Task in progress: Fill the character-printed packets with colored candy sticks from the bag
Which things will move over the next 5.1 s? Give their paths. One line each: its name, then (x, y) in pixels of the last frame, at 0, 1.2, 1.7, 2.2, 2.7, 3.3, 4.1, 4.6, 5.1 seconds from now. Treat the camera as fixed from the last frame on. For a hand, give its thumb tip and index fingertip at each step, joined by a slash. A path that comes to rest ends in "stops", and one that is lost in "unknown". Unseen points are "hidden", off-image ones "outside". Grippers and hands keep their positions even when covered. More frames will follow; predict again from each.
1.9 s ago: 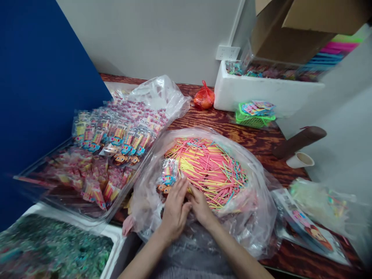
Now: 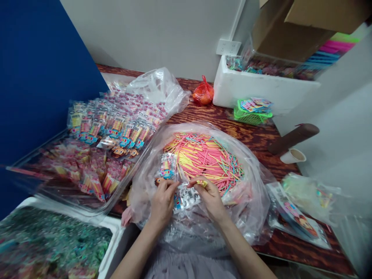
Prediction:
clear cartoon-printed packet: (180, 195) (178, 192) (177, 192) (171, 194) (166, 195) (166, 170) (166, 167) stops
bunch of yellow candy sticks: (202, 184) (190, 168) (194, 169) (174, 185) hidden hidden hidden hidden hidden
bunch of yellow candy sticks: hidden hidden hidden hidden hidden hidden (187, 162) (193, 184) (200, 183)
left hand: (174, 189)/(180, 183) (178, 184)/(180, 183) (179, 185)/(181, 185) (173, 183)/(173, 180) (166, 183)/(169, 179) (158, 164)/(159, 160) (175, 170)/(169, 154) (180, 187)/(184, 183) (183, 192)/(184, 196)
right hand: (195, 184)/(191, 183) (189, 165)/(186, 167) (191, 168)/(187, 170) (181, 176)/(177, 177) (168, 184)/(163, 183) (183, 158)/(181, 157) (185, 165)/(187, 169) (189, 186)/(187, 188) (194, 185)/(190, 187)

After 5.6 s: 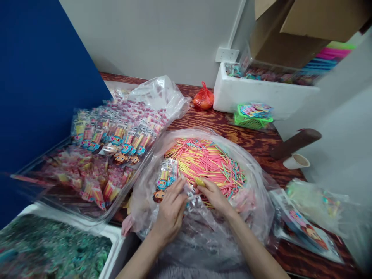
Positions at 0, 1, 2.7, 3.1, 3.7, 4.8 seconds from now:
clear cartoon-printed packet: (189, 198) (177, 198) (172, 198) (180, 196) (196, 194) (176, 194)
bunch of yellow candy sticks: (199, 182) (203, 187) (202, 171) (206, 159) (200, 183) (200, 188)
left hand: (184, 201)/(191, 198) (173, 185)/(173, 189) (172, 185)/(174, 184) unknown
right hand: (196, 186)/(194, 186) (198, 189)/(195, 192) (198, 173)/(195, 172) (203, 162)/(203, 165) (195, 188)/(190, 186) (194, 190)/(189, 191)

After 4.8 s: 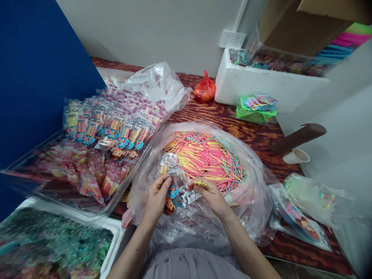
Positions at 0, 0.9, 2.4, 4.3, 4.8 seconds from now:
clear cartoon-printed packet: (176, 192) (185, 193) (180, 194) (165, 172) (165, 172)
bunch of yellow candy sticks: (201, 184) (201, 164) (183, 185) (164, 167) (164, 167)
left hand: (170, 179)/(171, 178) (185, 183)/(187, 188) (180, 182)/(181, 179) unknown
right hand: (194, 186)/(189, 187) (200, 158)/(195, 161) (188, 181)/(182, 181) (204, 156)/(205, 156) (207, 156)/(207, 157)

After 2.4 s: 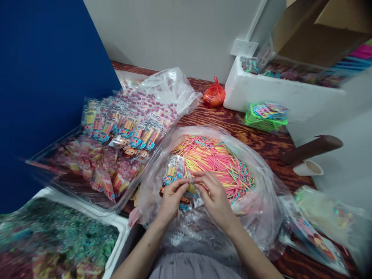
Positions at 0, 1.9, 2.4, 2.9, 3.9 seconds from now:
clear cartoon-printed packet: (188, 197) (174, 173) stops
bunch of yellow candy sticks: (191, 188) (172, 169) stops
right hand: (199, 185)/(192, 184) (212, 161)/(213, 161) (214, 160)/(214, 162) (219, 157)/(218, 162) (218, 158)/(215, 161)

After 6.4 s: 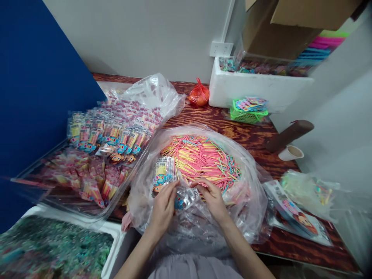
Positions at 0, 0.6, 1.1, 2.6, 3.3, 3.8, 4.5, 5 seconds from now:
clear cartoon-printed packet: (184, 197) (177, 200) (184, 198) (173, 198) (175, 198) (173, 196) (163, 176) (164, 173)
bunch of pink candy sticks: (201, 184) (197, 185) (203, 169) (177, 186) (176, 194) (174, 194) (158, 171) (160, 172)
left hand: (175, 190)/(180, 184) (170, 183)/(169, 187) (179, 188)/(182, 192) (170, 188)/(175, 185) (174, 189)/(178, 185) (173, 183)/(180, 178) (151, 163)/(153, 159) (160, 176)/(156, 166)
right hand: (196, 186)/(191, 185) (193, 186)/(188, 187) (203, 165)/(199, 166) (181, 188)/(175, 188) (180, 186)/(173, 185) (179, 186)/(174, 186) (212, 146)/(207, 145) (212, 146)/(208, 146)

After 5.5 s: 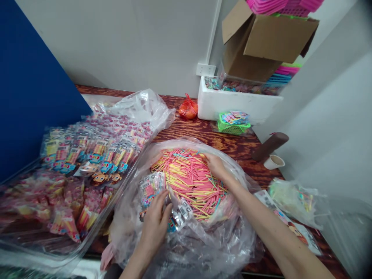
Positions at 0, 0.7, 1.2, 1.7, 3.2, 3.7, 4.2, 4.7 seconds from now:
clear cartoon-printed packet: (177, 217) (181, 217) (180, 216) (177, 215) (174, 220) (167, 220) (166, 218) (160, 221)
bunch of yellow candy sticks: (203, 157) (205, 177) (209, 164) (204, 177) (191, 180) (181, 196) (172, 213) (169, 213)
left hand: (170, 205)/(171, 193) (179, 213)/(177, 201) (174, 212)/(178, 213) (169, 210)/(174, 209) (174, 208)/(177, 212) (172, 208)/(177, 207) (168, 210)/(171, 205) (165, 209)/(168, 204)
right hand: (205, 159)/(203, 162) (201, 180)/(198, 179) (210, 171)/(206, 174) (201, 178)/(198, 179) (192, 175)/(189, 176) (180, 200)/(176, 192) (182, 200)/(176, 200) (194, 175)/(188, 167)

